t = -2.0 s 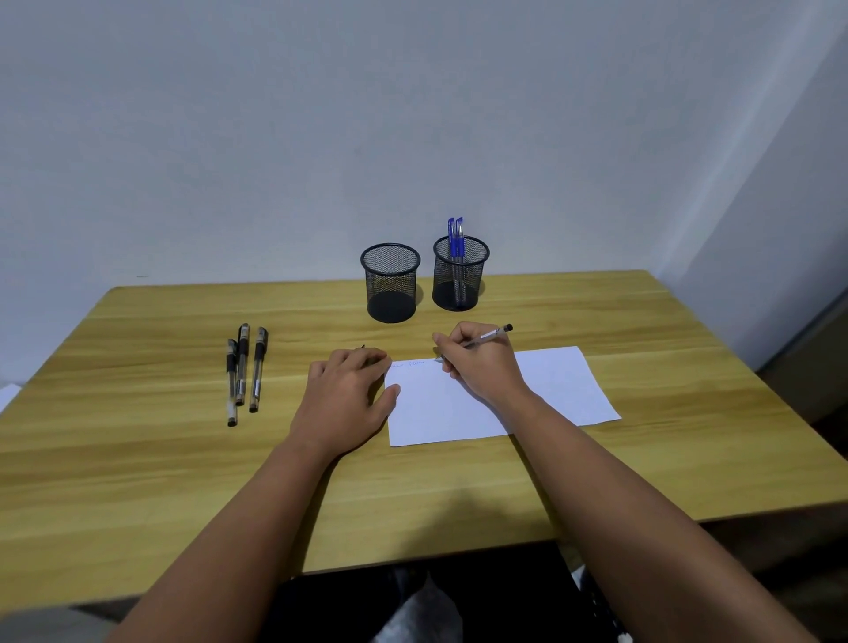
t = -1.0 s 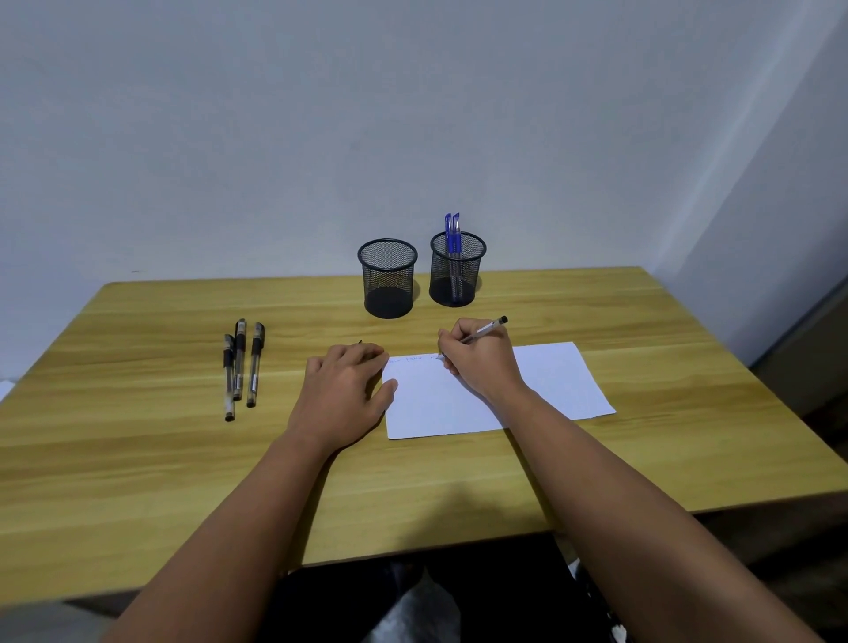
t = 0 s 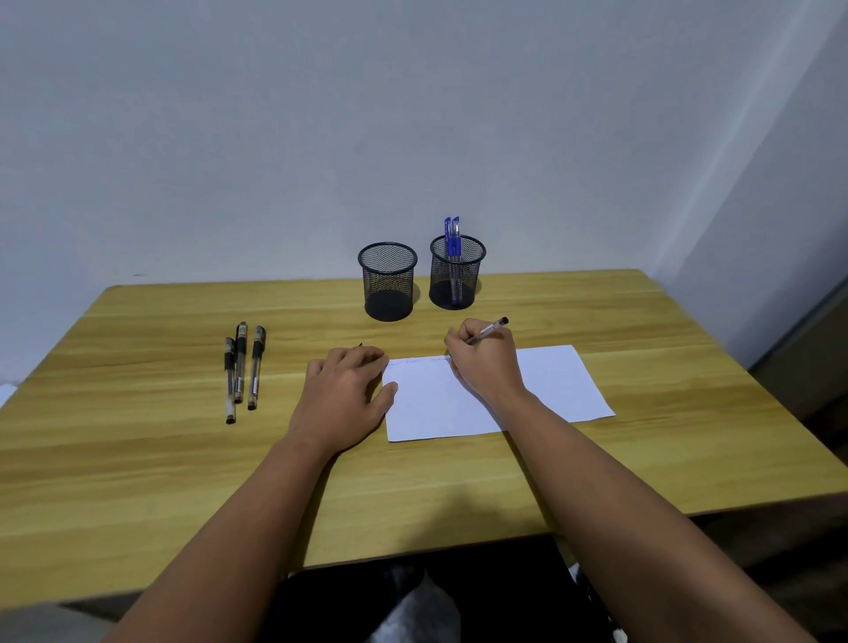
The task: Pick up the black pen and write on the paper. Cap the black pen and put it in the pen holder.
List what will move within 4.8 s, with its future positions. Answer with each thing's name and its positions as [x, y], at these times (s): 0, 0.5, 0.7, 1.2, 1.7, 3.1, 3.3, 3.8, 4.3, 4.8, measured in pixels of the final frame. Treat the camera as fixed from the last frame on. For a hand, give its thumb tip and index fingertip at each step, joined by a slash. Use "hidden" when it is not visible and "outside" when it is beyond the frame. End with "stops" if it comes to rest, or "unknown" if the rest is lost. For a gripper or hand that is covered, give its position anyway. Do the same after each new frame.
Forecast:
black pen: [478, 335] [479, 334] [498, 328] [477, 311] [425, 333] [433, 262] [427, 197] [387, 259] stops
black pen: [256, 367] [256, 367] [256, 367] [256, 367] [256, 367] [256, 367] [256, 367] [256, 367] [256, 367] [273, 354]
pen cap with black clip: [360, 346] [360, 346] [360, 346] [352, 352] [365, 343] [419, 217] [425, 150] [384, 233] stops
left hand: [392, 385]/[387, 362] [392, 385]/[387, 362] [391, 385]/[386, 363] [348, 353]/[338, 334] [359, 343]/[365, 337] [374, 259]/[361, 229] [391, 286]/[347, 244] [408, 283]/[374, 260] [256, 309]/[259, 297] [244, 345]/[247, 334]
right hand: [451, 335]/[471, 355] [457, 335]/[478, 352] [465, 324]/[468, 340] [452, 293]/[445, 311] [425, 336]/[424, 331] [426, 269]/[435, 270] [422, 206]/[429, 207] [392, 250]/[399, 246] [313, 285]/[314, 291] [263, 354]/[279, 343]

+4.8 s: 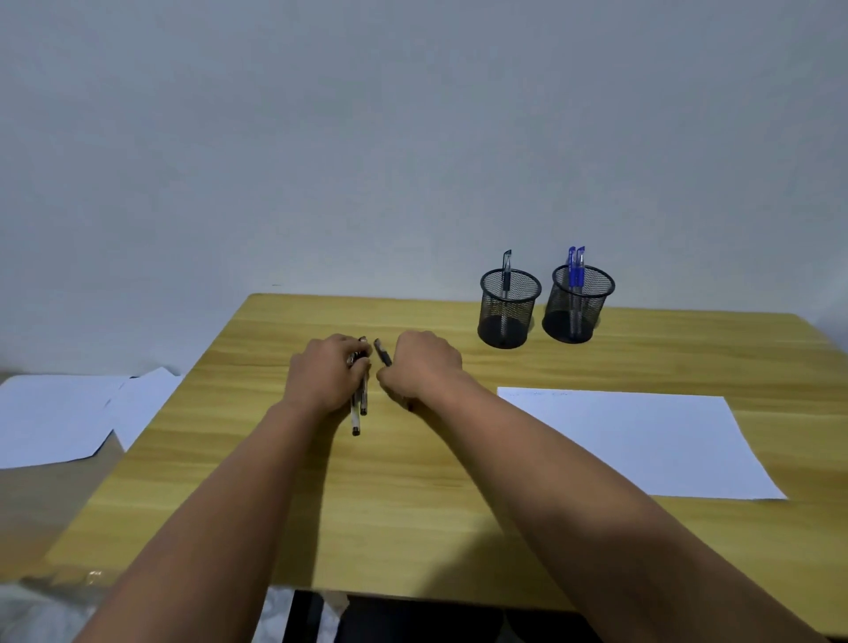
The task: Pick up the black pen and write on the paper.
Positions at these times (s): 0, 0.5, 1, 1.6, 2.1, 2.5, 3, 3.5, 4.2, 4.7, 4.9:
black pen: [394, 371] [472, 351] [590, 339] [698, 322] [653, 361] [628, 374] [627, 380] [617, 382] stops
pen cap with black clip: [379, 346] [427, 346] [536, 356] [489, 366] [470, 371] [458, 375] stops
left hand: [367, 360]/[368, 348] [430, 354]/[429, 323] [547, 361]/[535, 391] [491, 368]/[473, 405] [486, 393]/[475, 359] [520, 431]/[507, 396] stops
right hand: [385, 370]/[400, 361] [481, 353]/[482, 360] [574, 321]/[562, 341] [694, 316]/[673, 325] [628, 350]/[620, 352] [602, 364]/[594, 371] [576, 360]/[590, 393] [572, 373]/[586, 399] [576, 373]/[590, 400] [579, 373]/[593, 401] [583, 375]/[596, 402]

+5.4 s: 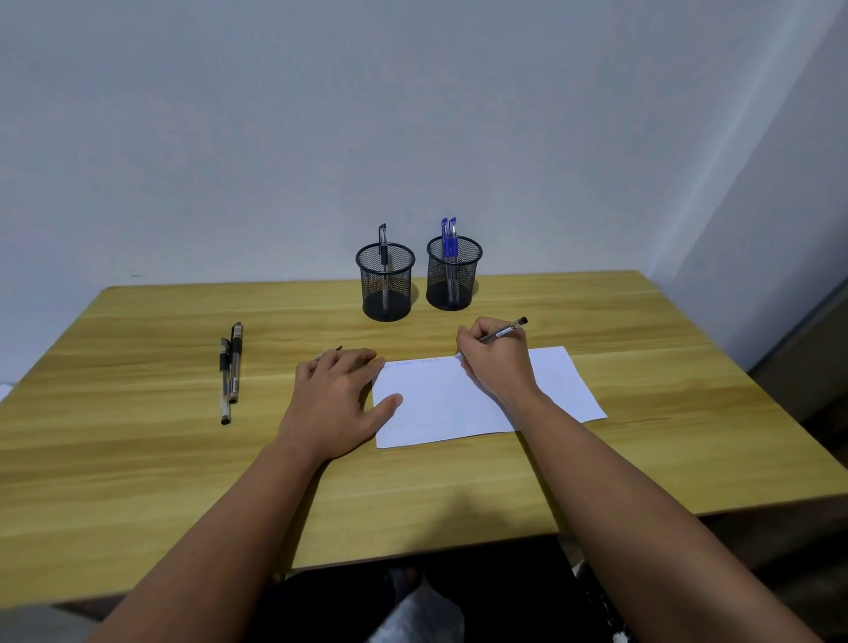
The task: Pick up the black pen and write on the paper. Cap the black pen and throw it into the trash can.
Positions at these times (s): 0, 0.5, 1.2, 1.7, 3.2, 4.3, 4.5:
black pen: [493, 337] [491, 335] [508, 330] [504, 297] [412, 343] [553, 338] [719, 356]
pen cap with black clip: [334, 350] [334, 350] [334, 350] hidden [368, 329] [523, 306] [712, 316]
left hand: [395, 395]/[384, 364] [395, 396]/[383, 364] [395, 397]/[383, 365] [364, 360]/[355, 331] [358, 323]/[364, 316] [519, 326]/[505, 294] [661, 380]/[643, 341]
right hand: [462, 334]/[476, 356] [464, 337]/[484, 355] [476, 326]/[480, 343] [450, 284]/[471, 310] [417, 353]/[413, 343] [544, 343]/[552, 355] [712, 360]/[710, 369]

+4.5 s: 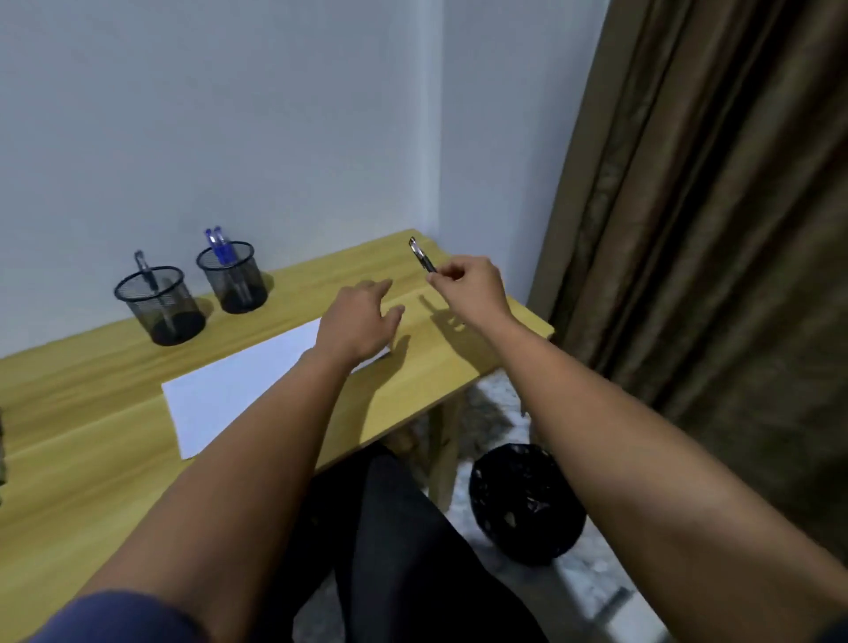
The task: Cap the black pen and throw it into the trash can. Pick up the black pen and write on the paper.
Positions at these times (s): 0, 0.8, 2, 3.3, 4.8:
black pen: [435, 274] [561, 450] hidden hidden hidden
black pen: outside outside outside [40, 414] [208, 302]
pen cap with black clip: outside outside outside outside [187, 329]
left hand: [400, 306]/[388, 281] [491, 332]/[473, 310] [113, 355]/[111, 344] outside [180, 324]/[164, 352]
right hand: [431, 279]/[433, 286] [565, 413]/[574, 426] [198, 318]/[199, 330] [54, 411]/[68, 409] [217, 291]/[205, 306]

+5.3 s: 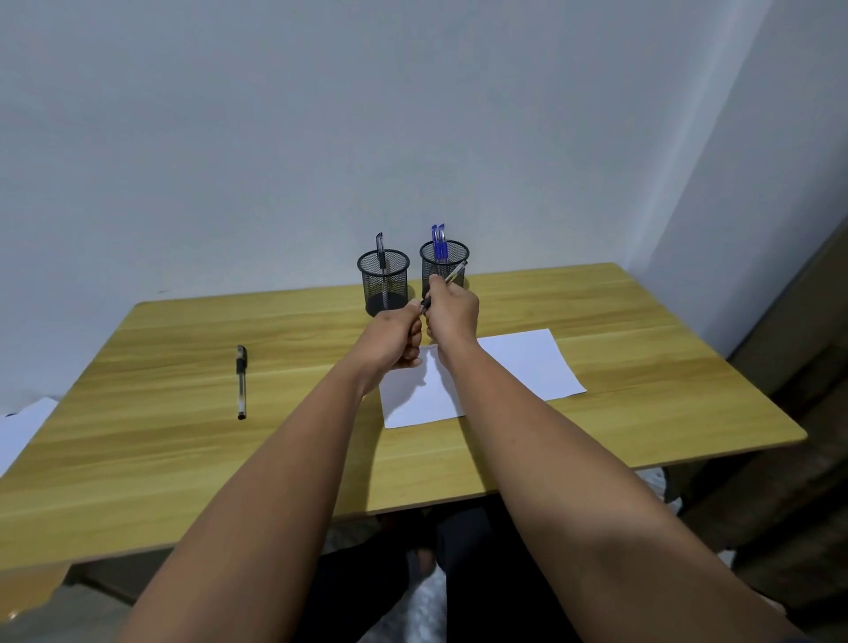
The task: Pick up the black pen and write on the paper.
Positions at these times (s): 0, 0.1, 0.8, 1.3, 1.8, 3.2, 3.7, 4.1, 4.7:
black pen: [443, 284] [442, 285] [513, 296] [474, 318] [491, 323] stops
pen cap with black clip: [420, 308] [421, 309] [342, 350] stops
left hand: [420, 302]/[412, 331] [420, 303]/[410, 329] [337, 350]/[327, 357] [403, 382]/[396, 359] [403, 383]/[392, 358] [403, 383]/[388, 360] stops
right hand: [435, 284]/[429, 303] [432, 288]/[425, 303] [490, 288]/[492, 302] [456, 317]/[452, 328] [457, 315]/[472, 340] [473, 327]/[486, 347] [472, 328]/[487, 344] [475, 329]/[490, 344] [480, 329]/[491, 340]

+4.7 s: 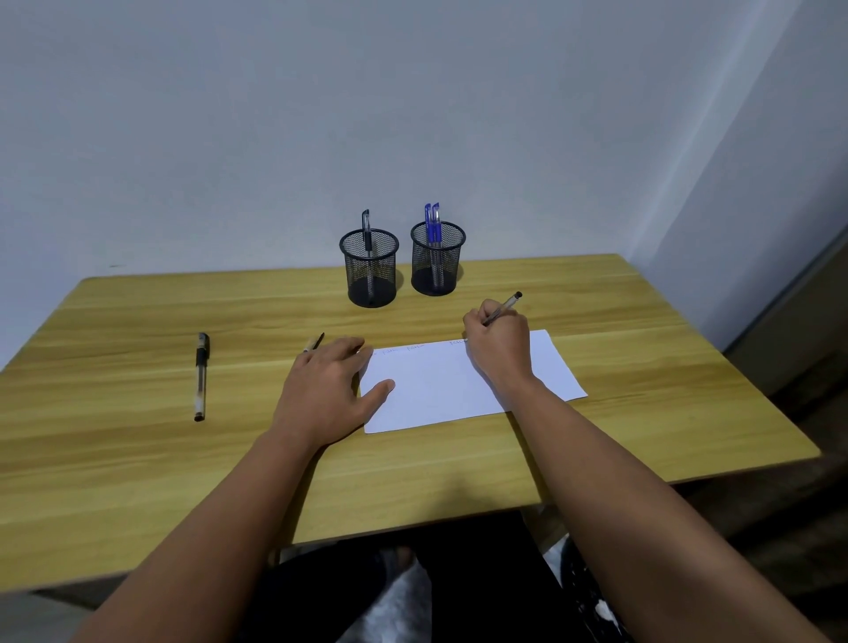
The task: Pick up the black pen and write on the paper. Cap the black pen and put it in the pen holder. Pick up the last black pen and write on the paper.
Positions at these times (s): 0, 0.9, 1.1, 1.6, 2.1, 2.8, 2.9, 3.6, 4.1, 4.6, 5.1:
black pen: [493, 316] [473, 286] [432, 294] [404, 298] [402, 313] [396, 309] [397, 309] [377, 199] [371, 240] [364, 247] [364, 247]
black pen: [201, 377] [201, 377] [201, 377] [201, 377] [201, 377] [201, 377] [201, 377] [201, 377] [201, 377] [201, 377] [251, 360]
pen cap with black clip: [315, 345] [314, 342] [315, 342] [325, 330] [343, 323] [355, 295] [357, 292] [377, 157] [371, 211] stops
left hand: [385, 382]/[368, 357] [321, 345]/[308, 332] [310, 347]/[303, 346] [314, 330]/[322, 330] [331, 324]/[337, 322] [341, 286]/[354, 281] [343, 285]/[356, 280] [388, 274]/[347, 246] [385, 276]/[348, 247] [205, 326]/[225, 299] [209, 355]/[213, 350]
right hand: [474, 322]/[486, 336] [425, 279]/[448, 300] [403, 288]/[403, 301] [400, 299]/[399, 302] [398, 313]/[400, 316] [393, 312]/[390, 309] [393, 313]/[391, 310] [374, 201]/[381, 203] [371, 231]/[372, 229] [262, 309]/[265, 312] [262, 360]/[259, 364]

